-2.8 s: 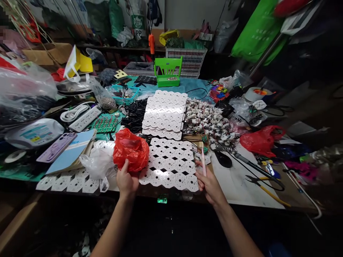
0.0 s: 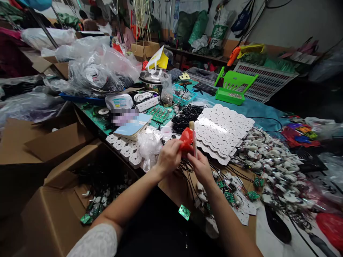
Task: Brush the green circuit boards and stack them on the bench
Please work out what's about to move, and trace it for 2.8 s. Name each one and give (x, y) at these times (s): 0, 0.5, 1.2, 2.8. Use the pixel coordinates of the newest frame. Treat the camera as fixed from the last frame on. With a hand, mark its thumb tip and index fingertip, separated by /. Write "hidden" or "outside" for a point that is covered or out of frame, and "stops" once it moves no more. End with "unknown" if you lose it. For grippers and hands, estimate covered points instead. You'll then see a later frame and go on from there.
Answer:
small red plastic bag: (186, 141) (171, 138) (167, 141) hidden
pink toothbrush: (194, 141) (194, 146) (171, 148) hidden
cardboard box of wired parts: (80, 200) (80, 200) (93, 208) outside
left hand: (180, 146)/(185, 143) (173, 132)/(171, 129) outside outside
right hand: (188, 152)/(185, 145) (196, 154)/(194, 152) (168, 159)/(170, 156) (121, 212)/(124, 207)

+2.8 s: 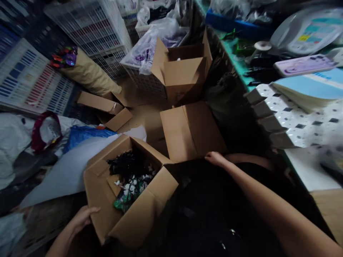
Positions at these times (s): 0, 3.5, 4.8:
cardboard box of wired parts: (130, 187) (164, 169) hidden
large cardboard box of circuit boards: (192, 133) (185, 130) (191, 129)
left hand: (101, 208)/(100, 206) (175, 140)/(171, 143) (173, 112)/(169, 109)
right hand: (201, 159)/(203, 157) (215, 127)/(215, 126) (224, 138)/(221, 141)

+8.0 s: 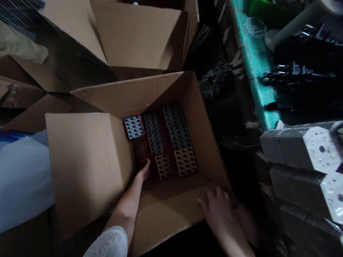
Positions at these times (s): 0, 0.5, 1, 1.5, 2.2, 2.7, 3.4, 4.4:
stack of green circuit boards: (164, 166) (161, 163) (140, 177) hidden hidden hidden hidden hidden
left hand: (153, 157)/(159, 161) (150, 153)/(162, 160) (125, 165)/(140, 171) unknown
right hand: (202, 195)/(203, 191) (156, 165)/(159, 161) (136, 188)/(144, 179) outside unknown

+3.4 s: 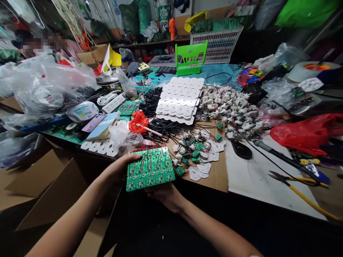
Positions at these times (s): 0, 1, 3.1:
stack of green circuit boards: (150, 169) (152, 159) hidden
left hand: (142, 157)/(147, 154) (131, 147)/(129, 135) unknown
right hand: (155, 191)/(154, 182) (148, 204)/(152, 205) (132, 183)/(134, 176)

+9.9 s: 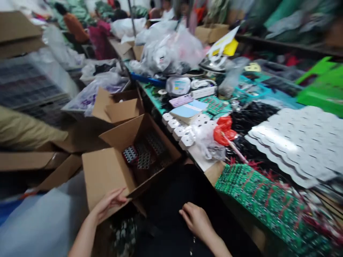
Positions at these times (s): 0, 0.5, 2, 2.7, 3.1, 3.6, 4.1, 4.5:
small red plastic bag: (225, 131) (225, 131) (231, 139) (215, 149) (213, 158) (186, 165) (175, 184) (188, 174)
pink toothbrush: (235, 148) (235, 148) (295, 181) (257, 150) (235, 160) (220, 181) (190, 186) (217, 189)
right hand: (182, 208)/(185, 216) (227, 237)/(219, 230) (303, 207)/(285, 202) (255, 164)/(254, 152) (243, 176)/(240, 165) (219, 197)/(218, 189) (202, 196)/(197, 194) (229, 214)/(225, 197)

